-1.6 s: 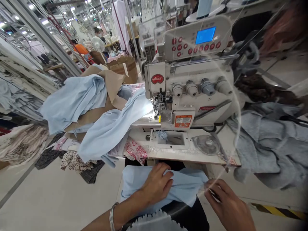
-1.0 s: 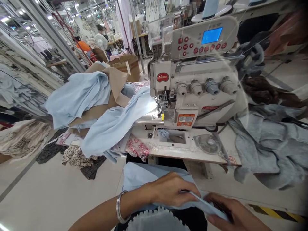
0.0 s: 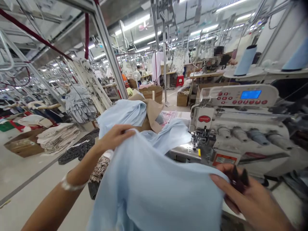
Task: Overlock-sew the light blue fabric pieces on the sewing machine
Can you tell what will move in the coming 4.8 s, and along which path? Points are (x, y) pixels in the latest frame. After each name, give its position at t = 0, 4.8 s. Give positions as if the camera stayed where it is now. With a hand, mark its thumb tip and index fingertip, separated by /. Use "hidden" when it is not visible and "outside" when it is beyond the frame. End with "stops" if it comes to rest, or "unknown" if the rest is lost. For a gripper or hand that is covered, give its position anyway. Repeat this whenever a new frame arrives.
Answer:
light blue fabric piece: (156, 189) outside
dark thread snips: (238, 180) outside
left hand: (135, 133)/(132, 139) (187, 191)/(192, 192)
right hand: (211, 178)/(216, 175) outside

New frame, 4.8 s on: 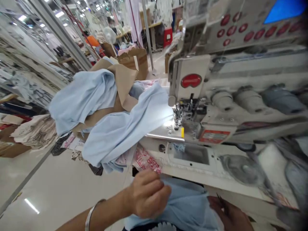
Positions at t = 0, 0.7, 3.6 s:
light blue fabric piece: (183, 205) (180, 211) (119, 187)
dark thread snips: (223, 205) (224, 210) (225, 168)
left hand: (166, 186)/(171, 186) (183, 191)/(184, 185) (72, 121)/(83, 124)
right hand: (209, 199)/(206, 201) (225, 209)/(222, 208) (201, 161)/(204, 157)

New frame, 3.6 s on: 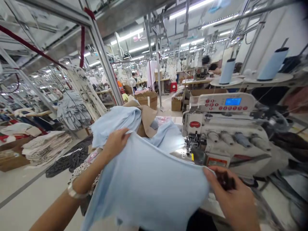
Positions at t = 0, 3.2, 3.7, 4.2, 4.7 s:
light blue fabric piece: (152, 186) (150, 147) (141, 149) (131, 155) (126, 157)
dark thread snips: (225, 181) hidden hidden (192, 159) hidden
left hand: (129, 135)/(131, 139) (185, 157)/(183, 143) (181, 139)/(180, 131) (167, 140)/(172, 141) (168, 144)/(172, 144)

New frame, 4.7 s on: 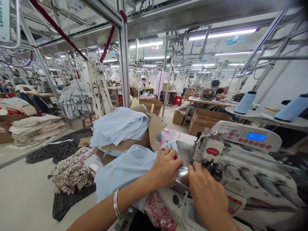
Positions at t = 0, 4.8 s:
light blue fabric piece: (128, 168) (137, 208)
left hand: (179, 165)/(182, 165) outside
right hand: (200, 175)/(192, 177) outside

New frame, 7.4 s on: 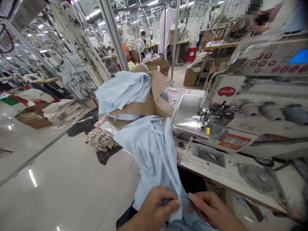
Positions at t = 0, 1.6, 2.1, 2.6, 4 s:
light blue fabric piece: (154, 157) (163, 158) (149, 181) (183, 230) outside
left hand: (182, 200)/(182, 211) (140, 108)/(141, 110) (81, 118)/(79, 116) (149, 190)/(144, 183) (136, 187)/(141, 183)
right hand: (193, 193)/(195, 216) (196, 165)/(195, 165) unknown

